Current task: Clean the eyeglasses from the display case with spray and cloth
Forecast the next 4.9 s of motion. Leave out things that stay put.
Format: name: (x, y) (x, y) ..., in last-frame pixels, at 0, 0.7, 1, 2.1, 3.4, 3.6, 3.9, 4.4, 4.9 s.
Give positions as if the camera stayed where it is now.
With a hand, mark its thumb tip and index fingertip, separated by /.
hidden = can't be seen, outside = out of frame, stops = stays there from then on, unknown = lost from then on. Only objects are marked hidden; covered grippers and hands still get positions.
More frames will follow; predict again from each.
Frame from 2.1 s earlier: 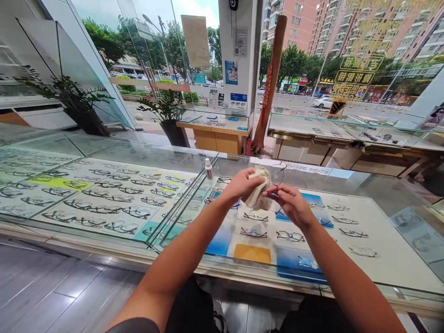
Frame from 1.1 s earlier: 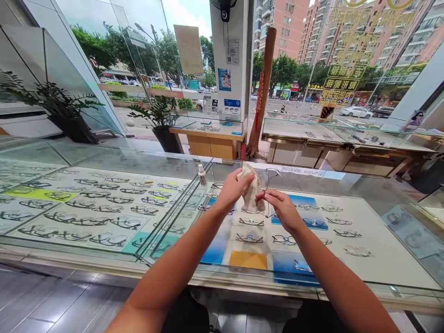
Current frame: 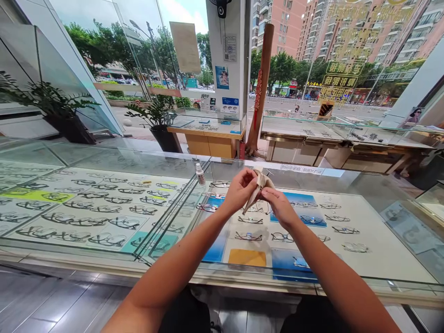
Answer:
beige cleaning cloth: (255, 189) (263, 184) (260, 187) (262, 186) (257, 187) (256, 188) (260, 182) (270, 189) (269, 190)
thin metal-framed eyeglasses: (263, 182) (260, 188) hidden hidden hidden hidden hidden (273, 186) hidden
left hand: (261, 177)/(255, 181) (267, 187)/(265, 182) (265, 182)/(262, 184) (265, 186)/(264, 180) (261, 187)/(263, 184) (264, 184)/(261, 185) (253, 171)/(257, 183) (266, 183)/(267, 193) (272, 193)/(274, 194)
right hand: (260, 192)/(256, 199) (260, 195)/(255, 196) (258, 199)/(256, 197) (263, 195)/(259, 192) (264, 192)/(261, 197) (261, 196)/(258, 197) (266, 190)/(263, 196) (280, 179)/(274, 179) (272, 183)/(265, 182)

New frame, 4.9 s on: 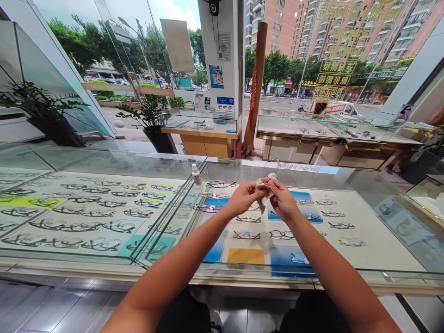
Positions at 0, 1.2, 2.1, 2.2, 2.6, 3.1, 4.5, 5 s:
beige cleaning cloth: (264, 189) (264, 192) (276, 208) (276, 217) (273, 226) stops
thin metal-framed eyeglasses: hidden hidden (296, 166) (291, 168) (266, 178) (267, 176) (263, 152) (266, 141)
left hand: (269, 191)/(270, 192) (269, 191)/(269, 191) (278, 200)/(281, 201) (283, 211)/(280, 217) (268, 192)/(257, 163) (267, 186)/(261, 163) (264, 165)/(256, 137) (261, 155)/(251, 128)
right hand: (268, 182)/(262, 181) (268, 181)/(263, 179) (299, 165)/(295, 165) (295, 167)/(290, 168) (275, 184)/(274, 194) (272, 182)/(271, 191) (277, 153)/(269, 169) (295, 141)/(291, 134)

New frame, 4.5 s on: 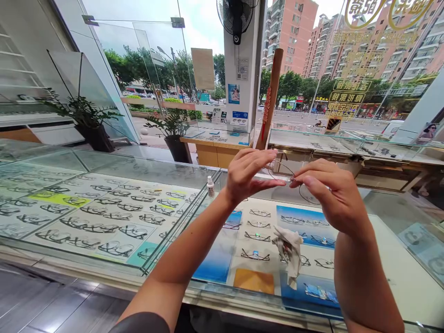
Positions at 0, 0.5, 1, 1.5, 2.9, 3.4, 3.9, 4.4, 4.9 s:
thin metal-framed eyeglasses: (286, 174) (290, 164) (286, 154) (285, 153) (282, 151) stops
left hand: (284, 186)/(278, 159) (282, 176)/(275, 151) (275, 163)/(260, 143) (273, 158)/(257, 138) (271, 155)/(252, 142) stops
right hand: (302, 178)/(292, 192) (322, 168)/(316, 160) (301, 171)/(311, 148) (298, 165)/(312, 146) (300, 160)/(306, 145) (298, 159)/(303, 144) (299, 159)/(306, 145) (298, 159)/(304, 143) (298, 159)/(303, 142)

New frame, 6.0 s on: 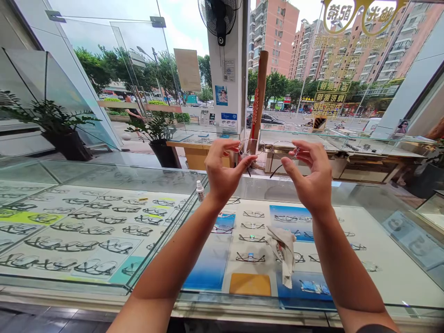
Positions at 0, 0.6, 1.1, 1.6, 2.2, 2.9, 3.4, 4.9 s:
thin metal-framed eyeglasses: (268, 151) (267, 151) (267, 151) (267, 152) (270, 152) (269, 157) (270, 173) (243, 260)
left hand: (257, 157)/(240, 145) (257, 156)/(241, 145) (257, 156)/(241, 143) (258, 156)/(239, 143) (260, 163)/(238, 145) (265, 167)/(250, 146) (268, 180)/(262, 151) (241, 277)/(239, 278)
right hand: (285, 159)/(290, 144) (283, 160)/(290, 144) (284, 159)/(290, 142) (282, 159)/(288, 141) (303, 151)/(293, 147) (285, 161)/(281, 157) (273, 177)/(274, 179) (252, 284)/(249, 280)

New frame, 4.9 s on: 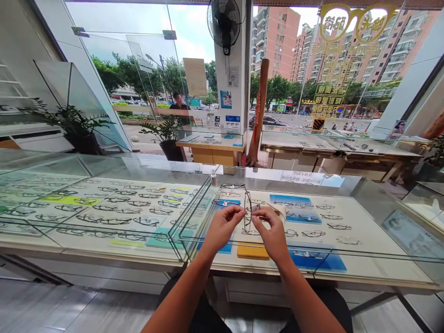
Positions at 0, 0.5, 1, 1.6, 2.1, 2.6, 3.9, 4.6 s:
thin metal-framed eyeglasses: (248, 211) (228, 206) (225, 196) (230, 194) stops
dark red-framed eyeglasses: (230, 195) (230, 195) (230, 195) (230, 195) (230, 195) (230, 199) (248, 171) (249, 162)
left hand: (247, 211)/(245, 217) (229, 207)/(226, 212) (218, 203)/(218, 206) (220, 210)/(220, 213) (223, 201)/(225, 201) (223, 202)/(225, 203) (250, 178)/(247, 180) (254, 176)/(252, 179)
right hand: (253, 216)/(251, 217) (254, 214)/(252, 215) (279, 185)/(285, 194) (277, 189)/(279, 198) (276, 190)/(278, 198) (275, 191)/(277, 199) (273, 190)/(275, 198) (255, 182)/(256, 187)

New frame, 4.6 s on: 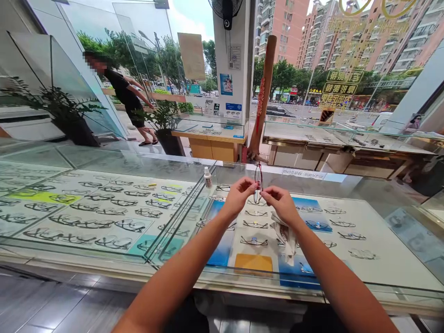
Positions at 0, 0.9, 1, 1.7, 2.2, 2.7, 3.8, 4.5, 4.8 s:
dark red-framed eyeglasses: (258, 183) (257, 182) (257, 181) (258, 181) (248, 179) (262, 187) (277, 183) (282, 179) (278, 179)
small white spray bottle: (207, 178) (207, 178) (207, 178) (207, 178) (207, 178) (207, 178) (207, 177) (228, 172) (235, 182)
left hand: (259, 185)/(256, 187) (256, 185)/(253, 187) (255, 184)/(252, 187) (257, 185)/(254, 187) (249, 179)/(246, 180) (262, 192)/(260, 193) (216, 179)/(208, 172) (236, 167)/(234, 172) (227, 159)/(237, 186)
right hand: (261, 193)/(261, 197) (286, 180)/(290, 171) (283, 183)/(286, 174) (271, 193)/(267, 185) (271, 193)/(268, 195) (257, 201)/(257, 193) (270, 191)/(267, 189) (274, 187)/(271, 188) (272, 188)/(268, 188)

